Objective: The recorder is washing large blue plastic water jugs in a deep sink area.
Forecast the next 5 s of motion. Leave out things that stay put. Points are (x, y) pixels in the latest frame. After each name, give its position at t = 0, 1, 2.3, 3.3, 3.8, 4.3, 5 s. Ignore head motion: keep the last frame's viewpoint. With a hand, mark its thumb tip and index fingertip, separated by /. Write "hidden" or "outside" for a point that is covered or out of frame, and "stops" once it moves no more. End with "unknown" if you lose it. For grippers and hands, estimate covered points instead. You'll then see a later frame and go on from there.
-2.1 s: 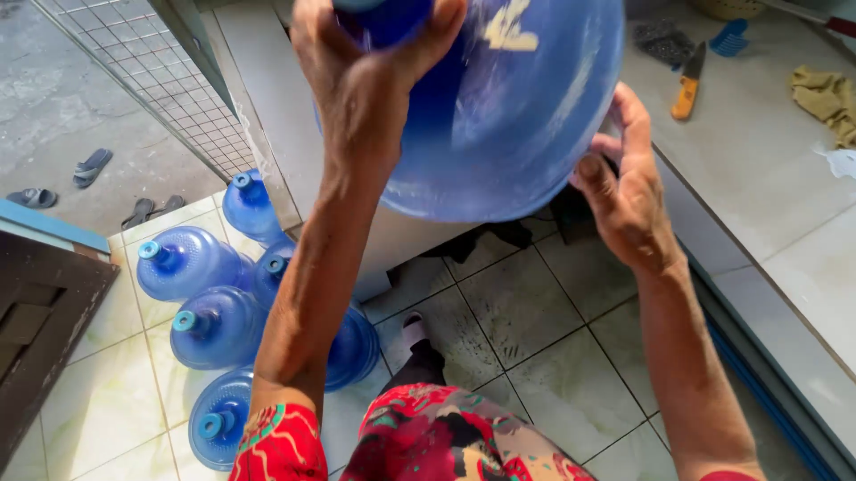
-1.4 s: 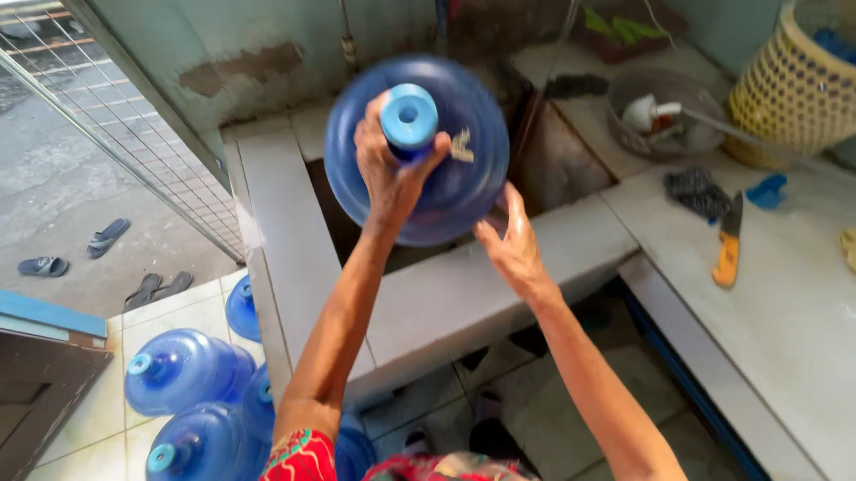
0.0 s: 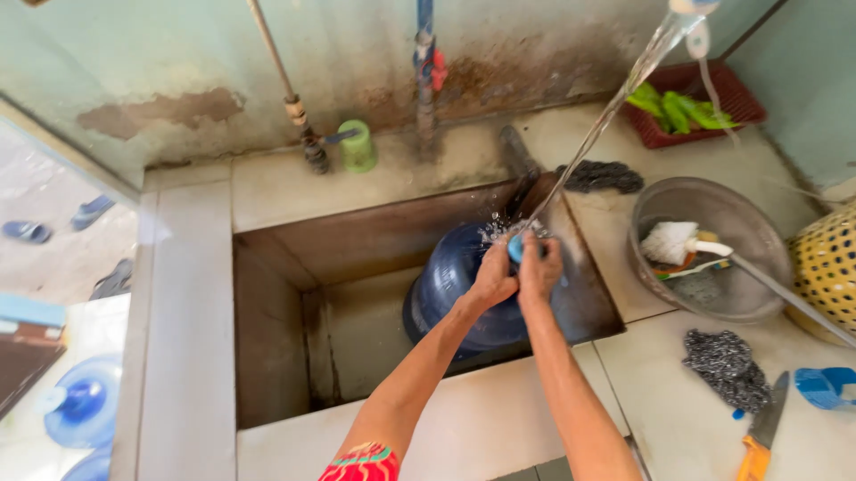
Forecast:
large blue water jug: (468, 287) (472, 285) (355, 328) (361, 327) (356, 328) (348, 327) (348, 328)
round light blue jug cap: (518, 249) (528, 239) (321, 311) hidden hidden (364, 335) (481, 337)
left hand: (526, 265)/(517, 230) (462, 283)/(439, 259) (340, 327)/(307, 299) (305, 303)/(326, 299) (308, 306)/(318, 291) (368, 339)/(369, 319) (479, 322)/(482, 326)
right hand: (529, 234)/(534, 245) (509, 245)/(525, 227) (298, 279)/(318, 282) (312, 264)/(326, 279) (311, 269)/(318, 283) (402, 289)/(383, 313) (686, 302)/(685, 299)

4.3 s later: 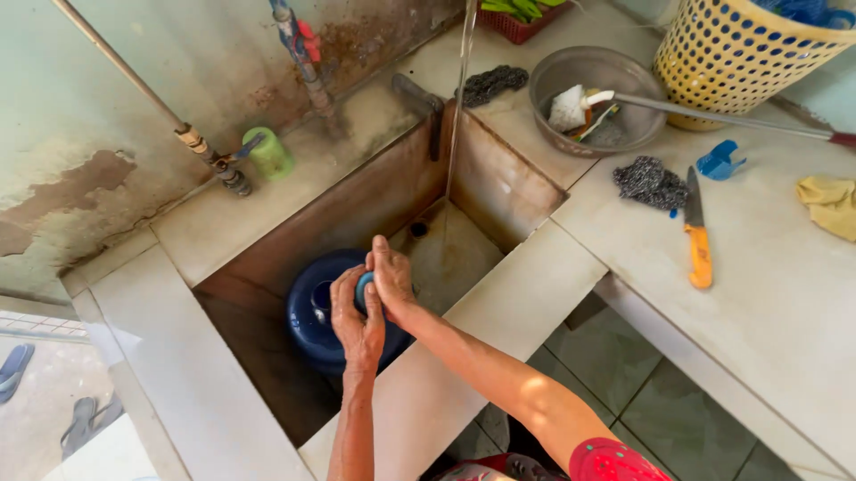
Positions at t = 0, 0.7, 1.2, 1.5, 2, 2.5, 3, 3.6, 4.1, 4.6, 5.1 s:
large blue water jug: (345, 311) (345, 312) (345, 312) (345, 312) (350, 312) (391, 270) (451, 218) (465, 200) (463, 204) (470, 206) (475, 207)
round light blue jug cap: (365, 290) (446, 253) (445, 252) (408, 276) hidden hidden hidden hidden hidden hidden hidden
orange curved-handle brush: (590, 123) (590, 123) (562, 137) (601, 124) (637, 127) (579, 114) (540, 111) stops
green and white toothbrush: (601, 122) (601, 122) (601, 122) (601, 122) (601, 122) (608, 118) (616, 113) (625, 111) (626, 108) (637, 126) (600, 161)
left hand: (371, 283)/(363, 268) (454, 235)/(458, 239) (441, 255)/(452, 244) (389, 271)/(409, 268) (352, 295)/(311, 293) (419, 226)/(380, 213) (478, 174)/(443, 159) (476, 158)/(440, 148) (478, 165)/(442, 154) (479, 180)/(448, 170) (475, 188)/(447, 170)
right hand: (376, 240)/(371, 270) (600, 138)/(598, 136) (565, 127)/(581, 129) (598, 126)/(599, 127) (646, 127)/(646, 115) (613, 91)/(607, 97) (583, 127)/(587, 130) (626, 117)/(620, 101) (648, 127)/(637, 109) (639, 125)/(627, 124) (606, 163)/(596, 159)

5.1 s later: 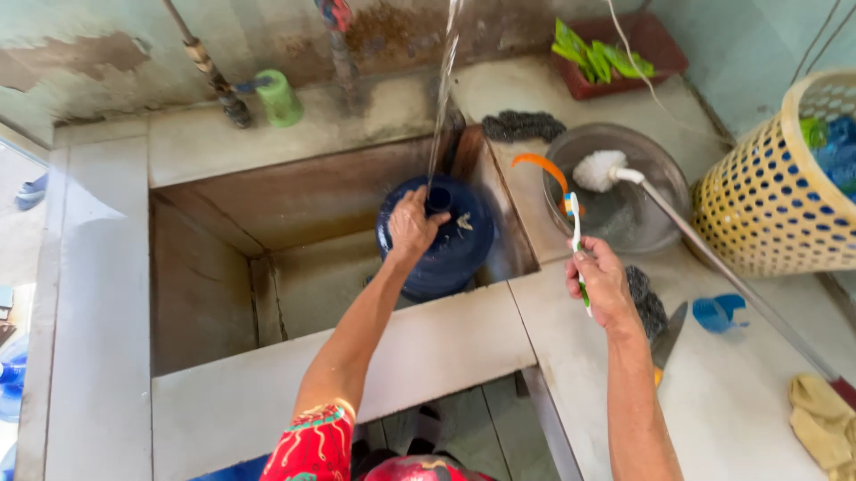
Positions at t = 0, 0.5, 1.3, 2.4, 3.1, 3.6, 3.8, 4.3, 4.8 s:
large blue water jug: (436, 235) (433, 232) (433, 232) (245, 270) (268, 285) (259, 282) (259, 282) (244, 297) (223, 300)
green and white toothbrush: (578, 250) (604, 243) (613, 214) (608, 232) stops
long bottle brush with white head: (729, 273) (729, 273) (729, 273) (729, 273) (709, 243) (524, 252) (315, 340) (259, 336) (261, 305)
left hand: (446, 217)/(426, 187) (465, 250)/(449, 237) (457, 210)/(404, 180) (241, 226)/(201, 213) (264, 261)/(231, 247) (224, 274)/(208, 237) (146, 244)/(162, 216) (204, 232)/(219, 233) (193, 237)/(210, 237)
right hand: (578, 255)/(572, 247) (603, 248)/(598, 236) (624, 227)/(623, 212) (615, 235)/(630, 215) (713, 263)/(723, 249) (578, 280)/(567, 261) (335, 295)/(336, 266) (216, 284)/(231, 264) (185, 261)/(206, 253)

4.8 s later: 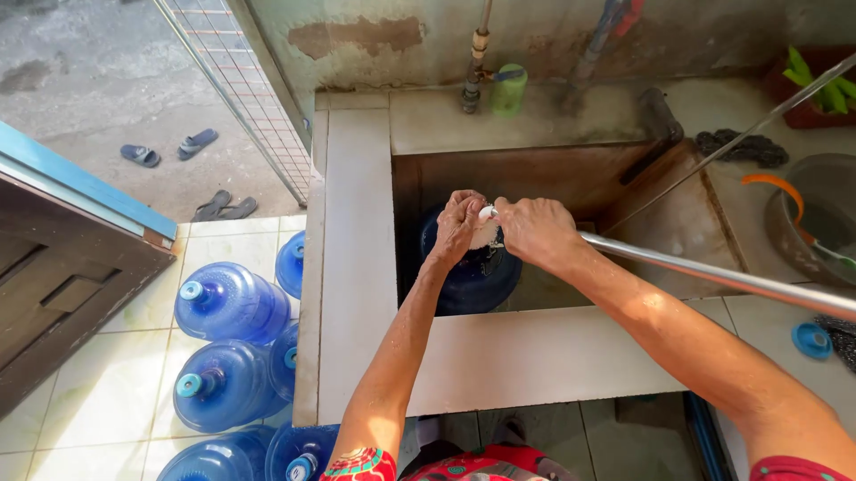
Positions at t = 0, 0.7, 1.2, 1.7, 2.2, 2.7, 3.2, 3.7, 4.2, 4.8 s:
large blue water jug: (471, 263) (466, 265) (475, 266) (475, 266) (480, 254) (489, 260) (505, 255) (488, 255) (475, 257) (457, 252)
orange curved-handle brush: (790, 194) (790, 194) (790, 194) (790, 194) (790, 194) (790, 194) (790, 194) (790, 194) (629, 283) (543, 267)
green and white toothbrush: (836, 255) (836, 255) (836, 255) (836, 255) (836, 255) (836, 255) (836, 255) (836, 255) (720, 300) (576, 243)
long bottle brush with white head: (669, 263) (670, 266) (658, 267) (667, 202) (557, 221) (487, 233) (490, 227) (472, 221) (473, 232) (470, 228)
round gray basin: (819, 219) (819, 219) (819, 219) (819, 219) (819, 219) (819, 219) (819, 219) (818, 231) (700, 272) (587, 223)
left hand: (478, 203)/(484, 204) (465, 210)/(476, 209) (518, 136)/(524, 89) (480, 208)/(494, 167) (490, 247)/(482, 221) (498, 247)/(479, 216) (494, 222)/(485, 213) (480, 215)/(474, 208) (481, 229)/(477, 214) (499, 264)/(497, 261)
right hand: (499, 220)/(513, 217) (547, 258)/(540, 226) (642, 268)/(648, 265) (579, 222)/(591, 227) (473, 231)/(465, 204) (626, 280)/(624, 252) (855, 270)/(825, 276) (818, 279)/(805, 270) (728, 337)/(722, 321) (631, 273)/(624, 264)

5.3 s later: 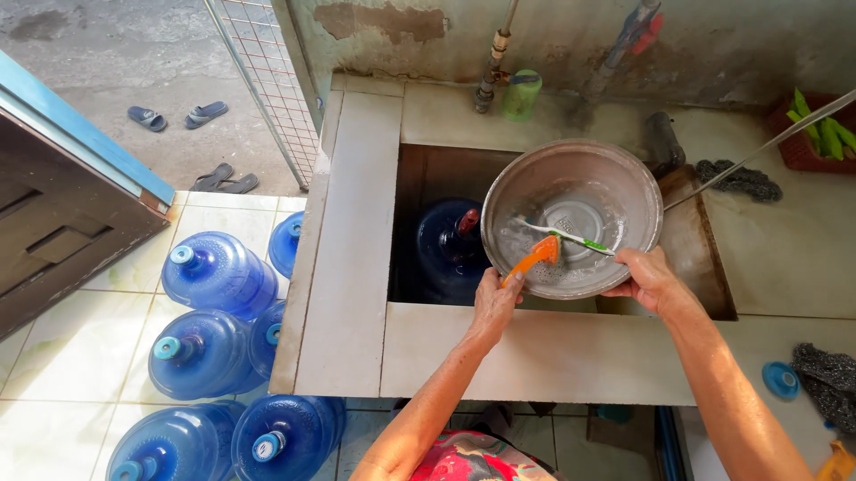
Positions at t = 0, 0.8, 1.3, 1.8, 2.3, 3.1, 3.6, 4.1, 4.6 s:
large blue water jug: (452, 249) (452, 249) (452, 249) (452, 249) (452, 249) (451, 250) (461, 257) (499, 223) (512, 170)
orange curved-handle brush: (532, 258) (535, 242) (536, 238) (522, 244) (646, 259) (793, 197) stops
green and white toothbrush: (567, 237) (563, 215) (561, 209) (566, 235) (728, 289) hidden hidden hidden hidden
long bottle brush with white head: (468, 223) (468, 223) (468, 223) (468, 223) (468, 223) (482, 232) (489, 236) (745, 206) (576, 256)
round gray basin: (571, 219) (562, 196) (557, 190) (573, 220) (747, 274) (807, 259) stops
left hand: (520, 273)/(512, 281) (518, 265)/(514, 272) (517, 263)/(516, 269) (521, 262)/(516, 257) (513, 279)/(516, 271) (452, 246)/(487, 256) (462, 265)/(479, 269) (408, 266)/(422, 268) (385, 180)/(408, 164)
right hand: (617, 256)/(613, 250) (612, 224)/(604, 216) (607, 214)/(600, 208) (615, 262)/(606, 260) (745, 328)/(725, 325) (509, 231)/(500, 219) (461, 249)/(461, 239) (580, 235)/(608, 205) (602, 313)/(639, 261)

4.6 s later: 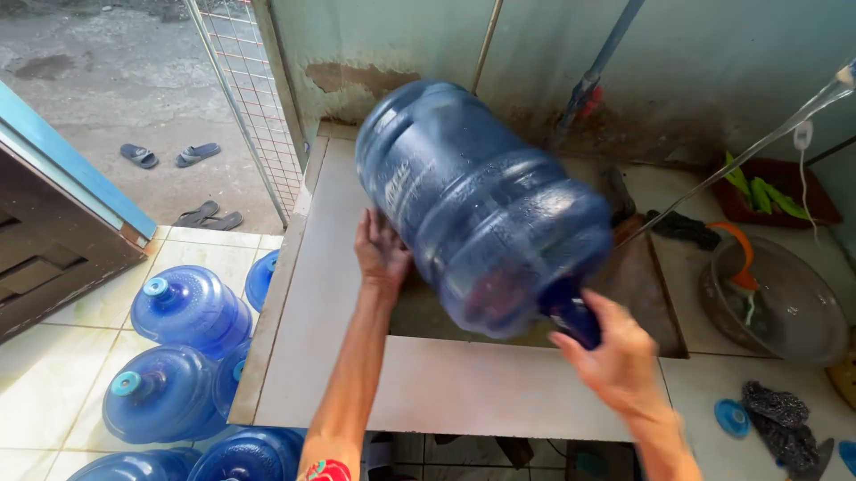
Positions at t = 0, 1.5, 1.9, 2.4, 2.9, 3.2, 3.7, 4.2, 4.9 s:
large blue water jug: (481, 207) (433, 172) (410, 172) (421, 179) (414, 192) (412, 197) (440, 186) (428, 203) (445, 202)
long bottle brush with white head: (535, 283) (510, 310) (497, 328) (510, 323) (501, 344) (481, 354) (519, 342) (533, 376) (534, 362)
left hand: (366, 212)/(388, 200) (495, 257)/(494, 261) (464, 253)/(480, 265) (472, 259)/(490, 271) (458, 274)/(490, 282) (453, 277)/(476, 280) (479, 267)/(491, 268) (505, 293)/(485, 298) (535, 298)/(518, 297)
right hand: (558, 335)/(590, 288) (512, 326)/(518, 314) (517, 347)/(505, 350) (510, 360)/(516, 350) (516, 352)/(502, 357) (491, 371)/(496, 365) (535, 371)/(526, 348) (547, 408)/(548, 386) (528, 379)/(528, 353)

